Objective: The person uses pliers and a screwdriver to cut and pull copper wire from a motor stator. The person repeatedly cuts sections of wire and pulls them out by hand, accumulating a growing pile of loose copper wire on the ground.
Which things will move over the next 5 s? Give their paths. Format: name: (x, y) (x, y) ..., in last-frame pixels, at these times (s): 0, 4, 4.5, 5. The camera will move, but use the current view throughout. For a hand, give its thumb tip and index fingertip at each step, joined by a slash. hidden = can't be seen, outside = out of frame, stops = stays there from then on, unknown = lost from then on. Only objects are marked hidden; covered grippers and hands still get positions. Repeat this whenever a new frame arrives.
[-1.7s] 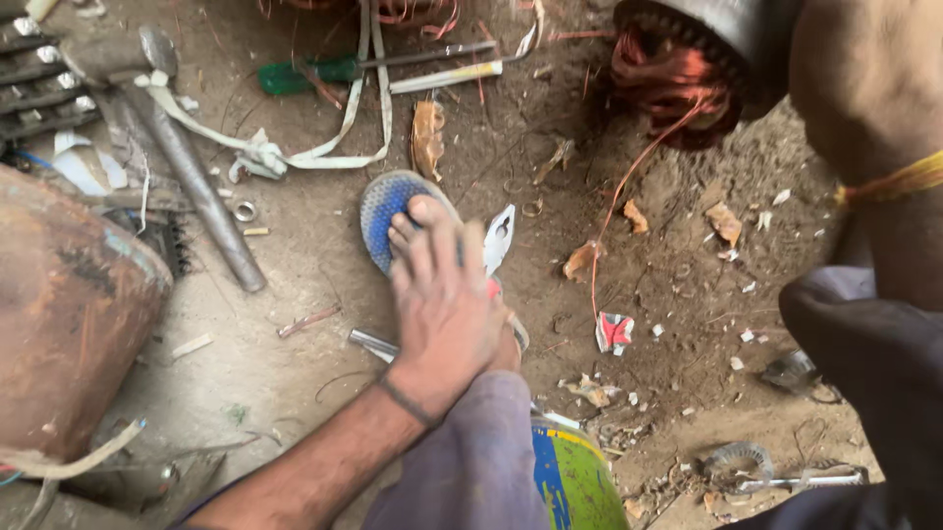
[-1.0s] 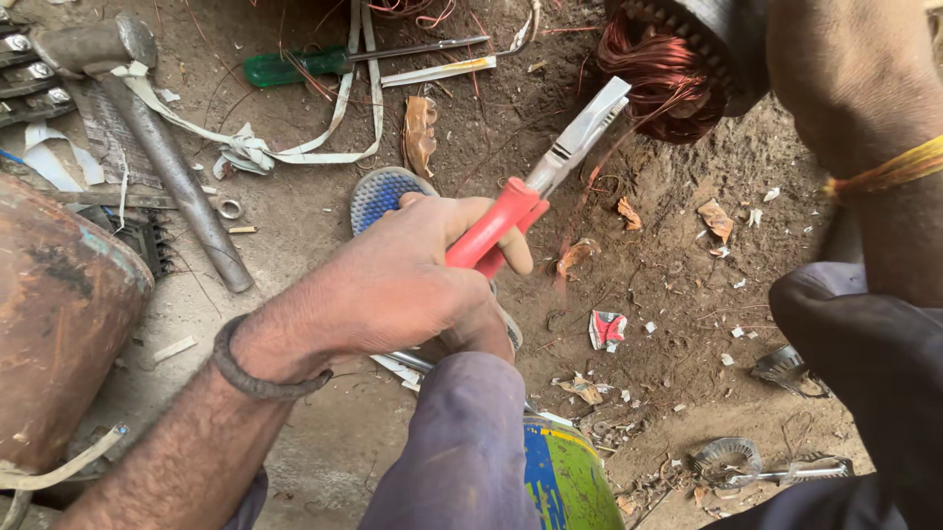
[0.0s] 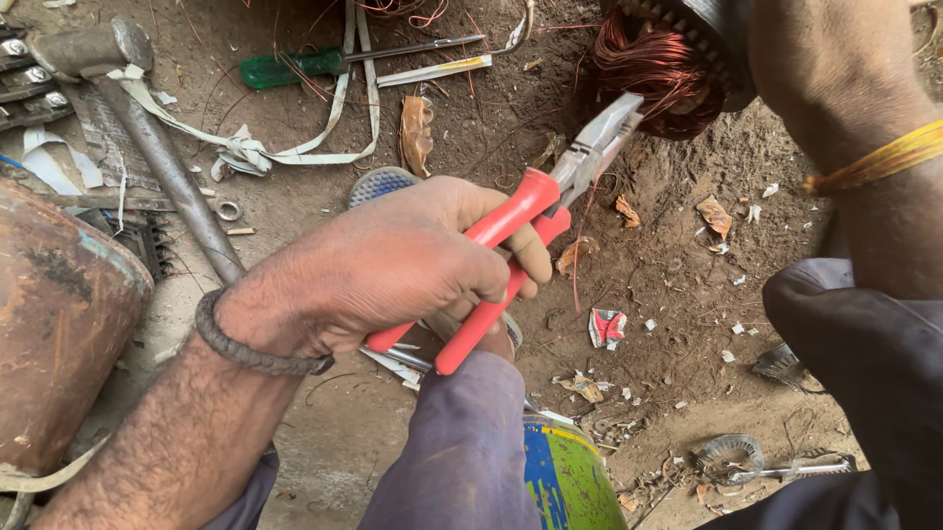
red-handled pliers: (528, 215) (499, 271) stops
motor stator with copper windings: (681, 53) hidden (662, 35) (667, 35)
left hand: (490, 290)/(528, 286) outside/(359, 47) outside/(238, 10) unknown

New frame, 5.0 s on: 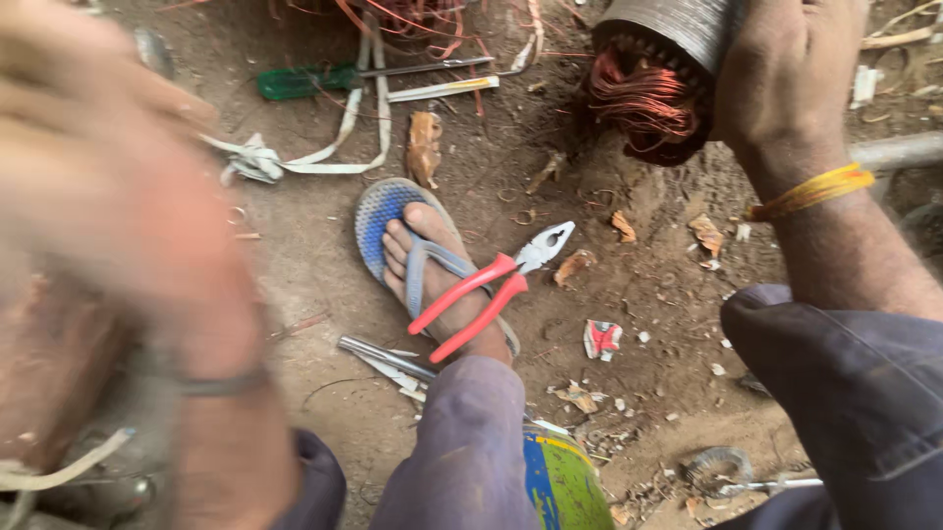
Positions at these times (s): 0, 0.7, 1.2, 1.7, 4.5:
red-handled pliers: (498, 281) (472, 267) (536, 255) (533, 228) (474, 267)
motor stator with copper windings: (660, 65) (651, 83) (648, 84) (639, 87) (702, 73)
right hand: outside/(775, 38) (755, 48)/(737, 51) (746, 45)/(730, 57) (702, 41)/(711, 62) (800, 26)/outside

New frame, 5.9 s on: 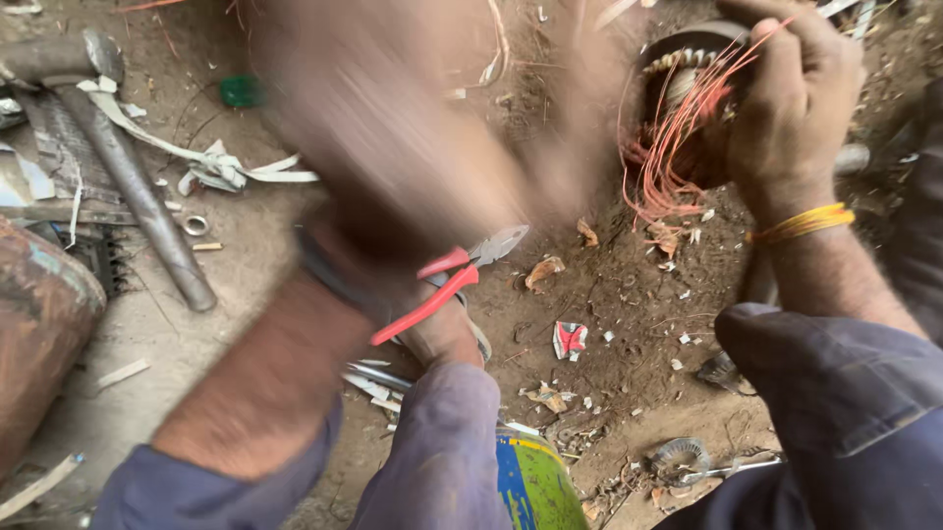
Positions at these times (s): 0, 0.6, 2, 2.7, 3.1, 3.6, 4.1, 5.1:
red-handled pliers: (454, 272) (454, 272) (454, 272) (473, 247) (512, 218) (572, 187) (592, 199) (593, 212)
motor stator with copper windings: (695, 100) (685, 96) (674, 102) (685, 74) (689, 77) (685, 77) stops
bunch of copper wire strands: (684, 125) (699, 229) hidden hidden hidden hidden hidden hidden
left hand: (562, 57)/(541, 4) (649, 278)/(595, 314) (660, 149)/(655, 141) (473, 267)/(446, 243) (496, 292)/(528, 273) (544, 272)/(577, 255) (568, 281)/(598, 270) (575, 275)/(568, 289)
right hand: (780, 28)/(745, 16) (733, 40)/(730, 32) (758, 64)/(735, 31) (783, 19)/(772, 42) (782, 14)/(772, 34) (775, 13)/(764, 25) (764, 16)/(756, 23) unknown

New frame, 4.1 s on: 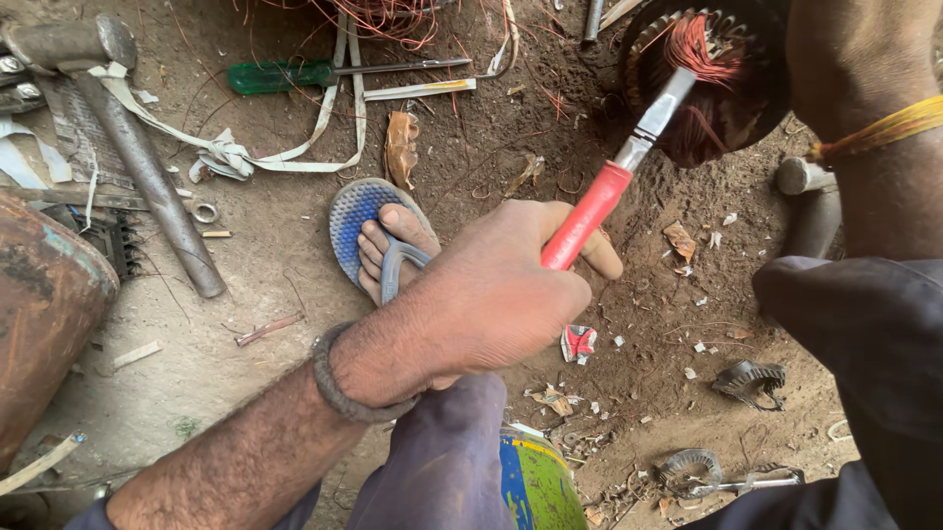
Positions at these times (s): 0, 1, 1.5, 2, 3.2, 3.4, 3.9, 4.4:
red-handled pliers: (595, 203) (597, 217) (587, 194) (589, 243) (576, 149) (553, 142) (459, 135) (591, 179)
motor stator with copper windings: (706, 71) (703, 75) (701, 78) (696, 70) (702, 72) (670, 86) (644, 88) (699, 71)
left hand: (570, 288)/(604, 277) (579, 281)/(571, 296) (587, 238)/(574, 265) (528, 336)/(571, 315) (512, 254)/(544, 238) (498, 248)/(519, 230) (443, 210)/(465, 187) (543, 216)/(565, 109)

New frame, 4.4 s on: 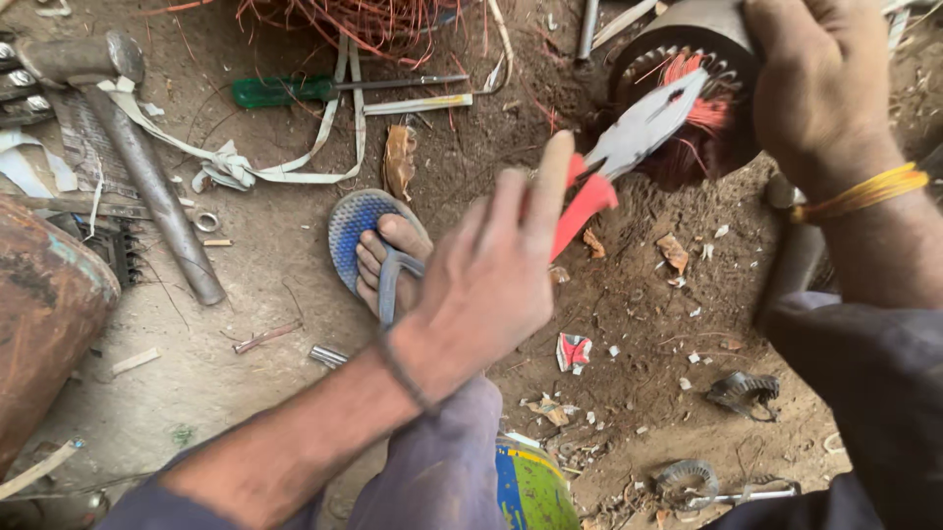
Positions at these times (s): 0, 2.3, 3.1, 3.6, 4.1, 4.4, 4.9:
red-handled pliers: (581, 194) (568, 243) (528, 216) (578, 206) (591, 224) (612, 228) (602, 216)
motor stator with copper windings: (690, 88) (630, 111) (682, 89) stops
left hand: (538, 228)/(558, 125) (568, 298)/(552, 311) (538, 274)/(521, 272) (588, 260)/(574, 248) (614, 266)/(576, 291) (613, 295)/(589, 298) (592, 271)/(579, 277)
right hand: (777, 11)/(749, 44) (589, 32)/(610, 63) (626, 12)/(640, 52) (690, 19)/(703, 37) unknown

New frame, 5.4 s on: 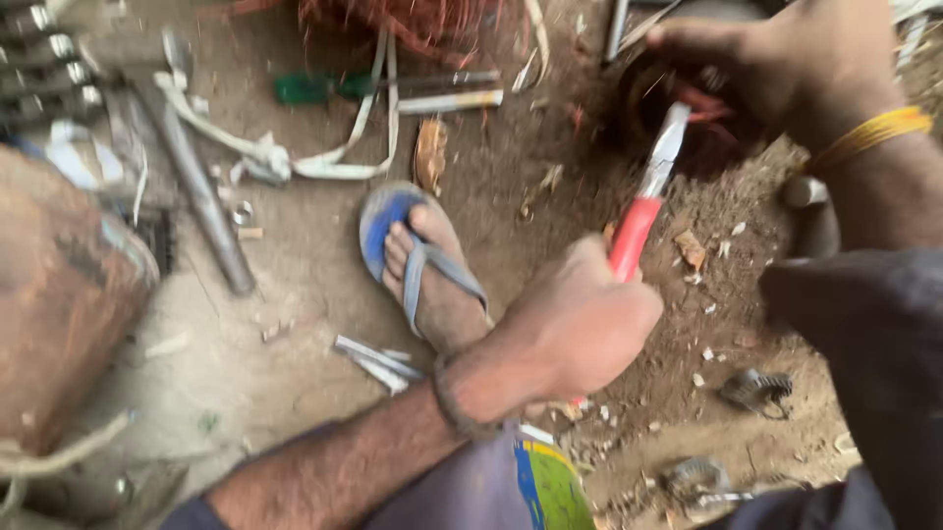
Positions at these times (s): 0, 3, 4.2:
red-handled pliers: (635, 231) (492, 237) (416, 225)
motor stator with copper windings: (698, 96) (595, 88) (666, 71)
left hand: (637, 305)/(618, 304) (517, 256)/(483, 257) (430, 258)/(422, 214)
right hand: (671, 44)/(735, 29) (563, 78)/(629, 4) outside

